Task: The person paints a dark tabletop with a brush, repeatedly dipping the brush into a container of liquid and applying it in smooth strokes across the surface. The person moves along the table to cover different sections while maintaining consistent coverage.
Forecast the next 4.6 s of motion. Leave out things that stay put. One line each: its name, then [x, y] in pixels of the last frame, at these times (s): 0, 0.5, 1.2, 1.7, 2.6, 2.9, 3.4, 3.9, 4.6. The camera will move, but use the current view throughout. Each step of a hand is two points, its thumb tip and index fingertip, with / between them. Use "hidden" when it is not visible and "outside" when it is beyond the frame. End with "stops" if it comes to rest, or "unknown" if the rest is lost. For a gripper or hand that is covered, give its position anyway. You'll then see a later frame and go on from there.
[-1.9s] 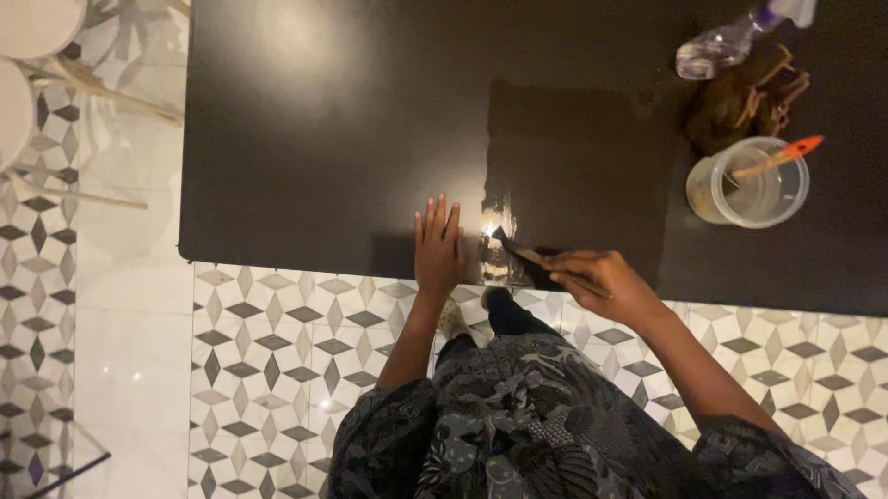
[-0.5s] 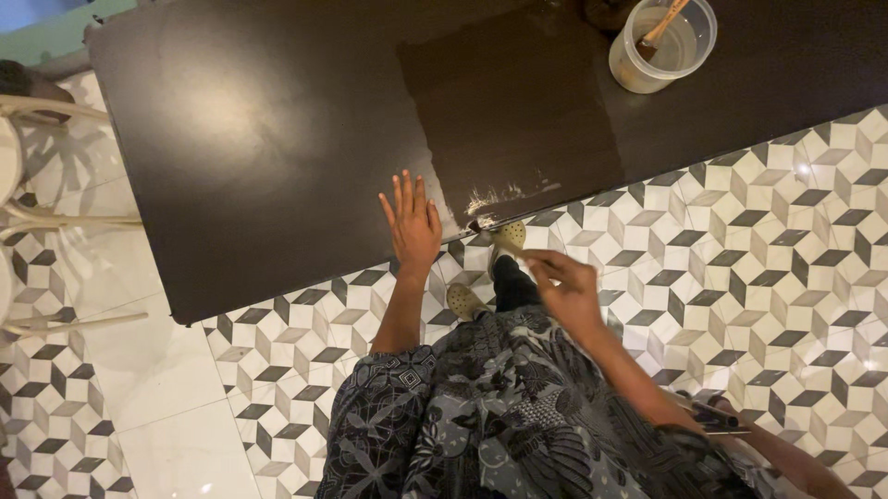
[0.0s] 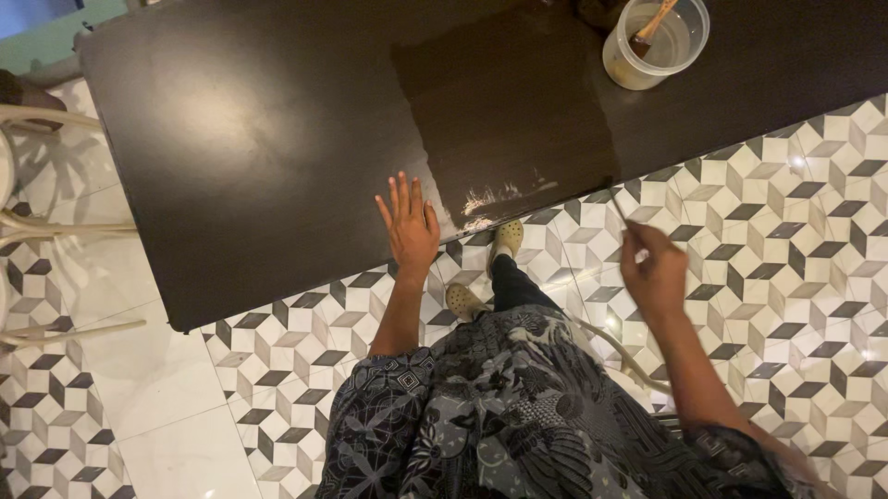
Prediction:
wooden-handled paintbrush with black bristles: [624, 220] [515, 250] [592, 230] [511, 246] [509, 255] [597, 214] [516, 232] [607, 198] [497, 230]
right hand: [627, 234]/[628, 221] [529, 265]/[526, 254] [591, 245]/[591, 233] [523, 253]/[519, 244] [517, 264]/[514, 256] [610, 225]/[610, 218] [530, 248]/[524, 236] [620, 208]/[618, 201] [512, 240]/[508, 232]

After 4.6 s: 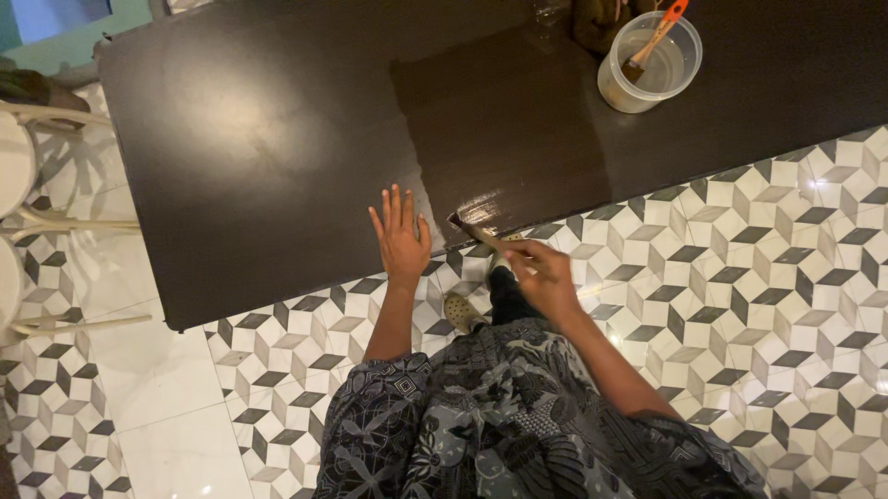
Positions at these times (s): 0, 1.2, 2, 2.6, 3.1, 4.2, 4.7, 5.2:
wooden-handled paintbrush with black bristles: [491, 243] [534, 215] [479, 212] [606, 171] [463, 198] [458, 204] [593, 173] [468, 194]
left hand: [420, 215]/[407, 191] [421, 216]/[408, 191] [423, 217]/[410, 191] [413, 221]/[404, 199] [401, 192]/[390, 169] [400, 208]/[388, 183] [395, 202]/[377, 179] [399, 199]/[377, 173]
right hand: [505, 253]/[501, 245] [544, 217]/[542, 211] [491, 217]/[488, 212] [609, 181]/[610, 176] [477, 205]/[479, 203] [473, 211]/[471, 210] [596, 174]/[600, 173] [469, 200]/[470, 193]

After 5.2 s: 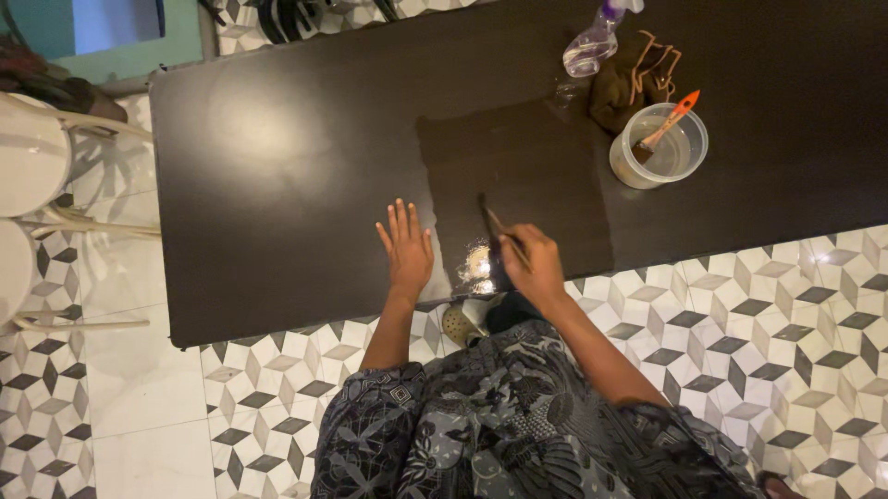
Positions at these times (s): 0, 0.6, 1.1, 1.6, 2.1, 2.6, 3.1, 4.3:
wooden-handled paintbrush with black bristles: [504, 233] [601, 208] [486, 214] [578, 194] [506, 206] [531, 203] [543, 194] [496, 192]
right hand: [504, 239]/[505, 232] [598, 210]/[601, 205] [491, 220]/[491, 215] [582, 192]/[583, 189] [508, 214]/[508, 210] [537, 207]/[534, 204] [541, 204]/[544, 197] [497, 196]/[499, 190]

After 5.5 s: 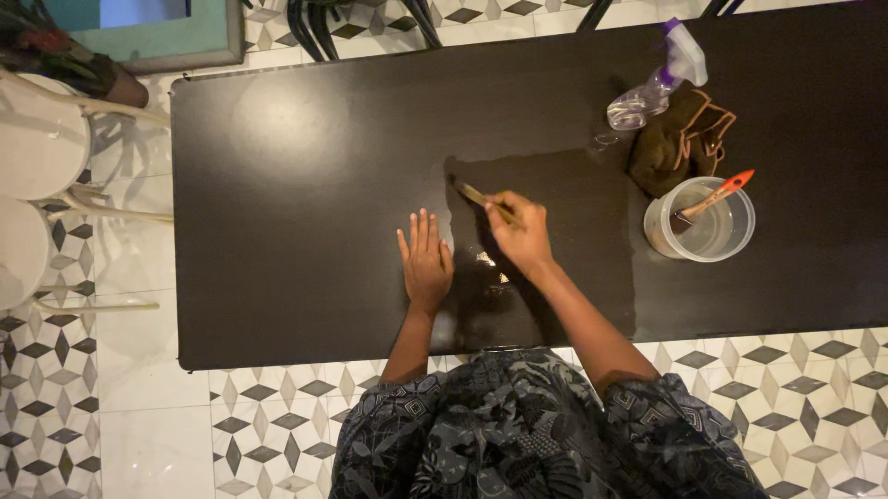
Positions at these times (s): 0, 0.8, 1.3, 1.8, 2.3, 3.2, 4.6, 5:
wooden-handled paintbrush with black bristles: [486, 202] [555, 201] [560, 191] [558, 198] [541, 193] [476, 206] [487, 245] [499, 275]
left hand: [442, 242]/[431, 215] [441, 243]/[430, 217] [441, 242]/[429, 216] [438, 242]/[427, 215] [441, 242]/[429, 215] [439, 241]/[427, 214] [432, 265]/[424, 240] [431, 263]/[422, 239]
right hand: [493, 207]/[490, 200] [552, 206]/[556, 196] [562, 192]/[563, 187] [556, 201]/[562, 196] [550, 197]/[544, 191] [476, 208]/[474, 199] [491, 257]/[483, 246] [509, 277]/[500, 272]

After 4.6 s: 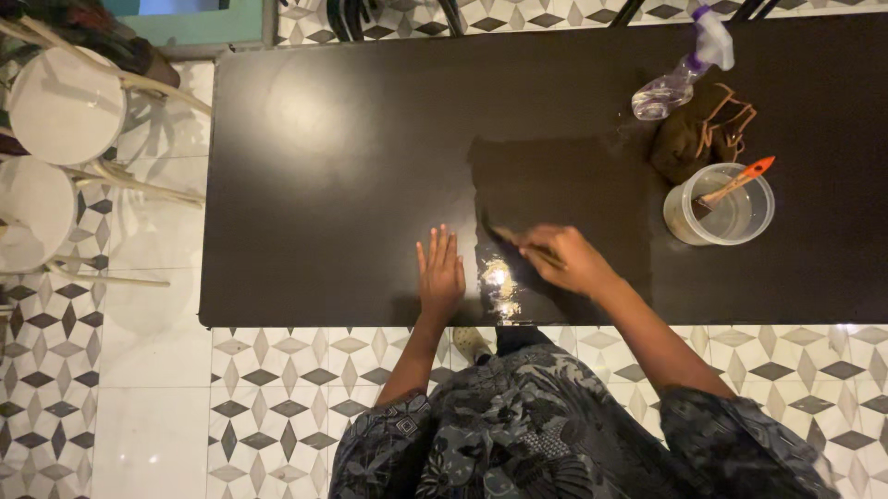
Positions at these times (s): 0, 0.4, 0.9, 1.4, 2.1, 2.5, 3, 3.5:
wooden-handled paintbrush with black bristles: [522, 243] [531, 272] [513, 189] [549, 311] [546, 226] [576, 315] [630, 266] [731, 182]
left hand: [459, 260]/[452, 235] [458, 258]/[451, 234] [458, 259]/[451, 235] [458, 259]/[450, 233] [454, 258]/[447, 231] [437, 251]/[427, 225] [509, 252]/[493, 225] [630, 235]/[607, 186]
right hand: [525, 254]/[517, 243] [542, 275]/[532, 270] [518, 200]/[507, 185] [561, 319]/[550, 311] [552, 240]/[545, 231] [588, 328]/[574, 315] [644, 275]/[642, 265] [733, 179]/[734, 175]

